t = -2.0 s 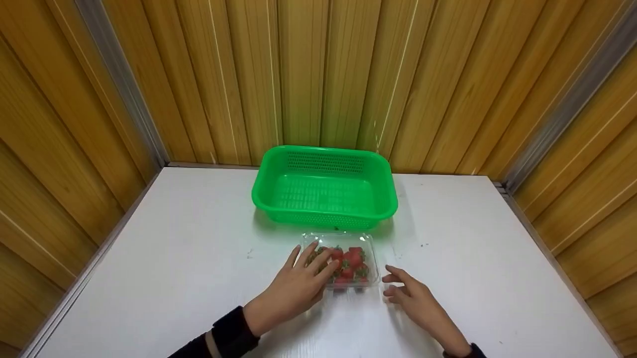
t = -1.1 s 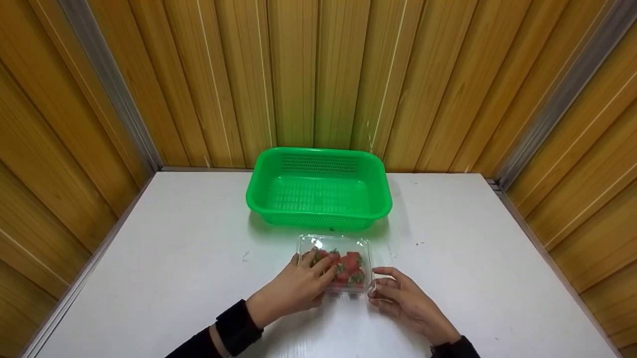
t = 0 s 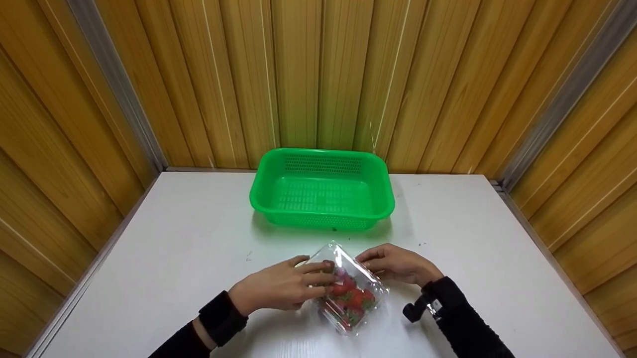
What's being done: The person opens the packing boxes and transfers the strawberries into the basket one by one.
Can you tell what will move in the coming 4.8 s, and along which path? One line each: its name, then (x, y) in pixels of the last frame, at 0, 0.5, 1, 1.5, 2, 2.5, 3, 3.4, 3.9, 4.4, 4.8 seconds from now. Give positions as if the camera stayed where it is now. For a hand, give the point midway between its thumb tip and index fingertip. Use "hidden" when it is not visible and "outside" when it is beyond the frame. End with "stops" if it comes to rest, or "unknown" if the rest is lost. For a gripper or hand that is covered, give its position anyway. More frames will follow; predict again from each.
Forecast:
clear plastic strawberry box: (344, 288) (338, 287) (328, 283) (328, 282) (326, 276) (326, 275) (326, 275) (325, 275) (324, 277) (320, 287) (310, 284)
left hand: (325, 295) (335, 288) (350, 319) (342, 320) (335, 314) (336, 312) (338, 309) (342, 288) (336, 281) (311, 258) (275, 240)
right hand: (365, 270) (370, 290) (358, 307) (379, 273) (373, 271) (374, 269) (373, 270) (372, 271) (370, 276) (362, 279) (357, 272)

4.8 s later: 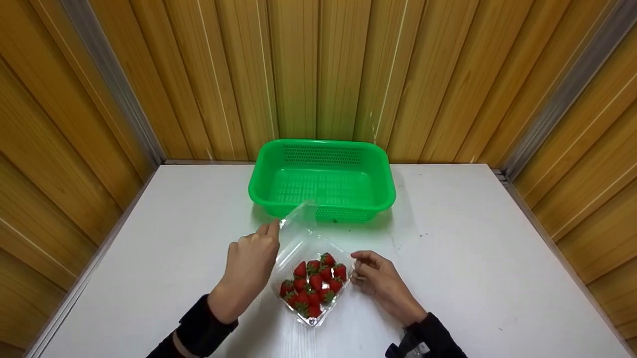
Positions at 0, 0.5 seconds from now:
clear plastic strawberry box: (311, 276) (297, 274)
left hand: (274, 234) (239, 236)
right hand: (358, 264) (350, 250)

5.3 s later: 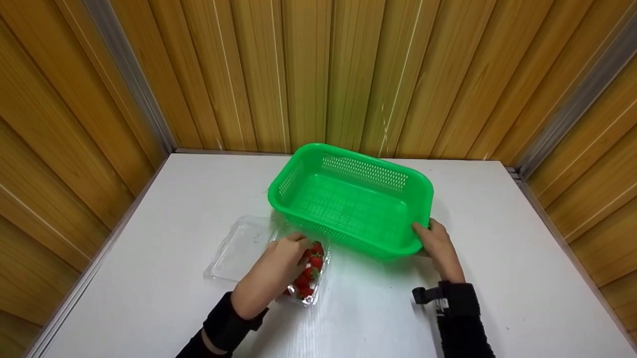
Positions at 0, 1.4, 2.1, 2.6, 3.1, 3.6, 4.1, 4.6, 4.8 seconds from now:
left hand: (313, 260) (332, 222) (306, 249) (300, 277) (296, 279) (297, 276) (297, 259) (318, 217) (339, 215)

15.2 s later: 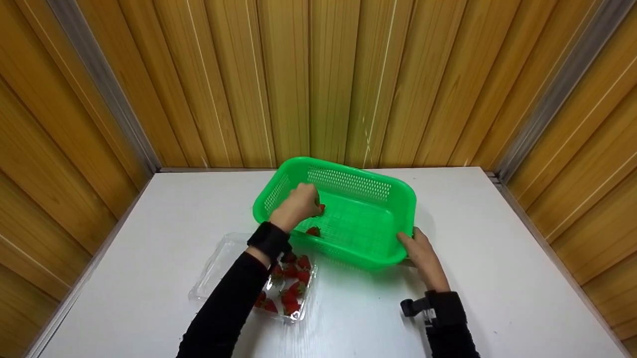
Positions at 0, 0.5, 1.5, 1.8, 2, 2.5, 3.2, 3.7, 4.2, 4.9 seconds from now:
red strawberry: (288, 297) (288, 297) hidden hidden hidden hidden hidden (305, 245) (311, 226) (308, 222)
left hand: (320, 211) (317, 213) (289, 293) (294, 302) (294, 303) (292, 302) (294, 269) (308, 250) (317, 237) (316, 230)

